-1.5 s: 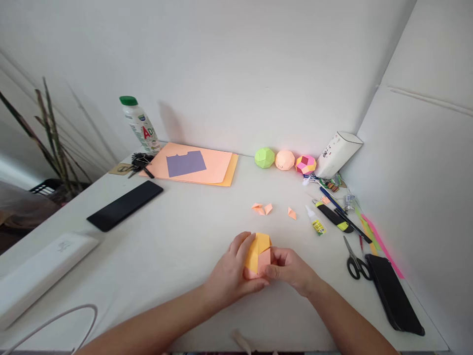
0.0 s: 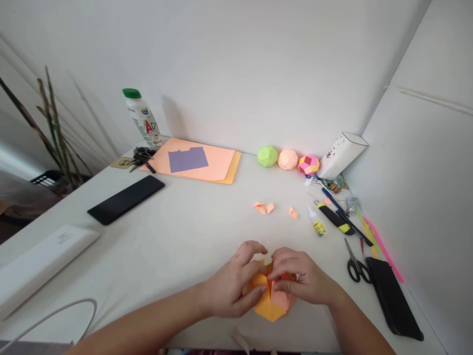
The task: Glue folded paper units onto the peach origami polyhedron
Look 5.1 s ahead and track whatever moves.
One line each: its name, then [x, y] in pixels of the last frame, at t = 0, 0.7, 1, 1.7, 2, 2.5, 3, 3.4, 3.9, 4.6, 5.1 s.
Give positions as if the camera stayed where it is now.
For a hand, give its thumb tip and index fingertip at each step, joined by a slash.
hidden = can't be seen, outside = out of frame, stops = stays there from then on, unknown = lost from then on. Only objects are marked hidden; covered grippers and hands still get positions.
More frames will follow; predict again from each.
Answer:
peach and orange origami polyhedron: [272, 294] [273, 297] [274, 298] [274, 301] [273, 302] [273, 303] [268, 271] [266, 268] [265, 261] stops
left hand: [260, 288]/[271, 278] [264, 290]/[271, 293] [264, 291]/[270, 295] [264, 292]/[276, 297] [262, 290]/[274, 298] [264, 291]/[272, 296] [270, 300]/[261, 238] [264, 296]/[264, 239] [259, 280]/[265, 241] [257, 273]/[277, 254] [257, 278]/[271, 252]
right hand: [273, 287]/[268, 285] [276, 290]/[273, 297] [277, 288]/[277, 298] [271, 294]/[273, 297] [268, 291]/[269, 292] [266, 292]/[267, 292] [276, 262]/[278, 264] [276, 257]/[277, 257] [280, 251]/[278, 248] [267, 268]/[266, 268] [267, 265]/[270, 271]

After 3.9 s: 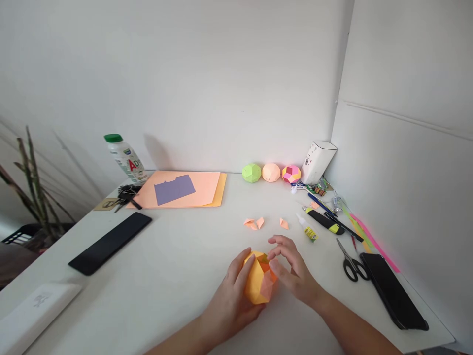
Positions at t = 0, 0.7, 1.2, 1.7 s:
left hand: [257, 300]/[255, 257] [254, 292]/[267, 268] [255, 299]/[262, 267] [256, 300]/[249, 252]
right hand: [270, 264]/[268, 262] [259, 285]/[260, 285] [260, 282]/[264, 287] [264, 265]/[266, 283]

